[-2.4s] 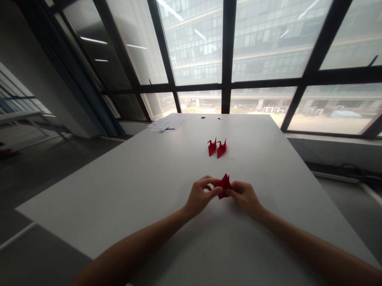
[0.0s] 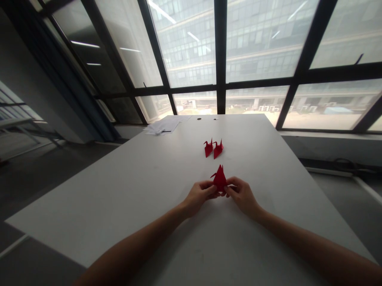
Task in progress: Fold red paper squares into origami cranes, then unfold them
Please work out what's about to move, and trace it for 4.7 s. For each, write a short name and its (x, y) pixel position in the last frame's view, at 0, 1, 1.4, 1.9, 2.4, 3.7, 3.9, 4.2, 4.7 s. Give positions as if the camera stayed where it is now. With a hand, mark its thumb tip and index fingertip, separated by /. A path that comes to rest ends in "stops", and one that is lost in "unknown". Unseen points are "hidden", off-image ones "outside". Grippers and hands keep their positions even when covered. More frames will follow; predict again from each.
red origami crane: (220, 179) (219, 186) (220, 185) (220, 187) (219, 191) (220, 190) (219, 190) (220, 191) (222, 189)
left hand: (217, 186)/(221, 184) (218, 188)/(211, 184) (220, 189)/(220, 182) (220, 188)/(220, 186) (222, 191)/(221, 191) (219, 188)/(217, 191) (219, 188)/(217, 191) (220, 188)/(219, 189) (217, 188)/(215, 174)
right hand: (223, 186)/(224, 186) (224, 187)/(228, 180) (224, 187)/(226, 178) (223, 188)/(224, 186) (222, 189)/(222, 190) (224, 188)/(224, 191) (223, 187)/(224, 191) (225, 185)/(223, 184) (228, 182)/(227, 182)

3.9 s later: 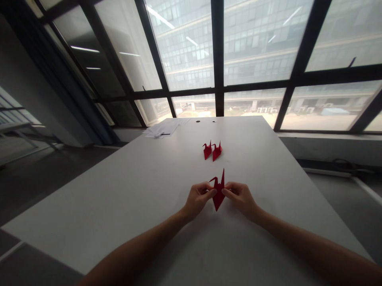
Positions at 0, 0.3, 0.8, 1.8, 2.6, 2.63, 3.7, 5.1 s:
red origami crane: (218, 192) (219, 193) (221, 191) (227, 181) (226, 154) stops
left hand: (218, 190)/(216, 193) (219, 191)/(218, 192) (216, 190)/(214, 177) (210, 189)/(208, 171) (208, 189)/(210, 176) (208, 189)/(210, 176) (208, 182)/(212, 173) (216, 197)/(218, 183)
right hand: (222, 190)/(223, 193) (224, 187)/(222, 187) (227, 184)/(225, 184) (233, 174)/(232, 173) (229, 150)/(228, 150) (229, 150)/(228, 150) (240, 150)/(240, 143) (221, 197)/(220, 182)

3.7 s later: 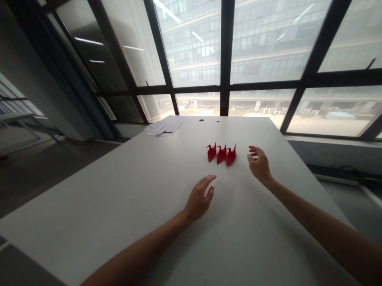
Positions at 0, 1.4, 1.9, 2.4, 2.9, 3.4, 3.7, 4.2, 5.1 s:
red origami crane: (211, 153) (211, 153) (211, 153) (211, 153) (211, 153) (210, 150) (206, 157) (218, 189) (216, 185)
left hand: (213, 188)/(218, 178) (222, 205)/(223, 189) (217, 200)/(221, 189) (204, 177)/(206, 172) (207, 142)/(203, 138) (208, 142)/(207, 142) (201, 152)/(201, 153) (212, 176)/(212, 173) (212, 183)/(212, 178)
right hand: (249, 155)/(248, 147) (227, 205)/(226, 188) stops

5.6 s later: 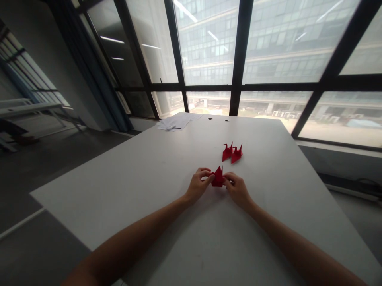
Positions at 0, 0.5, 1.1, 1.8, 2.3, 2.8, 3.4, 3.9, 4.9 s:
red origami crane: (218, 178) (218, 179) (221, 181) (219, 179) (218, 178) (219, 186) (226, 175) (225, 175) (223, 167)
left hand: (215, 175)/(215, 177) (214, 176)/(214, 177) (218, 178)/(216, 168) (215, 175)/(216, 174) (215, 176)/(213, 175) (215, 178)/(214, 178) (215, 178)/(215, 176) (221, 181)/(217, 184) (212, 176)/(212, 181)
right hand: (224, 179)/(220, 179) (227, 176)/(222, 170) (222, 181)/(224, 168) (223, 179)/(222, 173) (224, 180)/(223, 178) (223, 178)/(223, 177) (237, 168)/(238, 170) (237, 170)/(240, 169) (223, 178)/(225, 182)

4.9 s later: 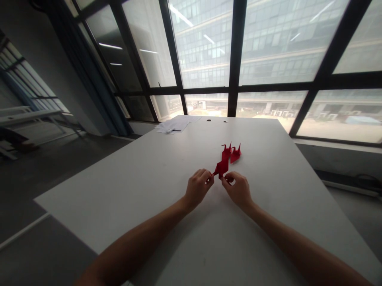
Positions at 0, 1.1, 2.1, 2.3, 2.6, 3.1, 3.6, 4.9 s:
red origami crane: (222, 167) (221, 168) (219, 178) (219, 177) (219, 178) (219, 179) (218, 181) (216, 174)
left hand: (212, 176)/(212, 181) (223, 186)/(219, 178) (217, 178)/(216, 177) (219, 181)/(214, 177) (213, 176)/(216, 180) (216, 179)/(216, 178) (210, 177)/(211, 179) (206, 174)/(204, 176)

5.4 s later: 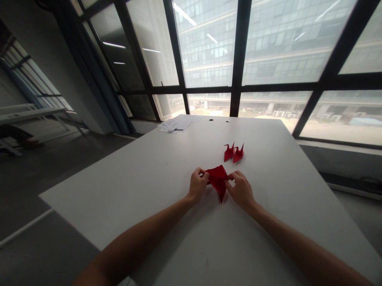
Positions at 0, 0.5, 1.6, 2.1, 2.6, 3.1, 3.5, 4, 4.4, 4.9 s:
red origami crane: (218, 179) (225, 177) (219, 171) (217, 173) (224, 169) (224, 171) (224, 171) stops
left hand: (208, 174)/(206, 175) (213, 175)/(211, 177) (212, 177)/(211, 175) (214, 175)/(213, 177) (221, 180)/(220, 178) (219, 178)/(219, 180) (218, 176)/(215, 174) (216, 173)/(216, 172) (214, 172)/(215, 170) (218, 174)/(212, 166)
right hand: (227, 180)/(227, 182) (237, 172)/(238, 175) (230, 175)/(228, 175) (227, 177)/(224, 176) (229, 174)/(228, 177) (226, 177)/(226, 181) stops

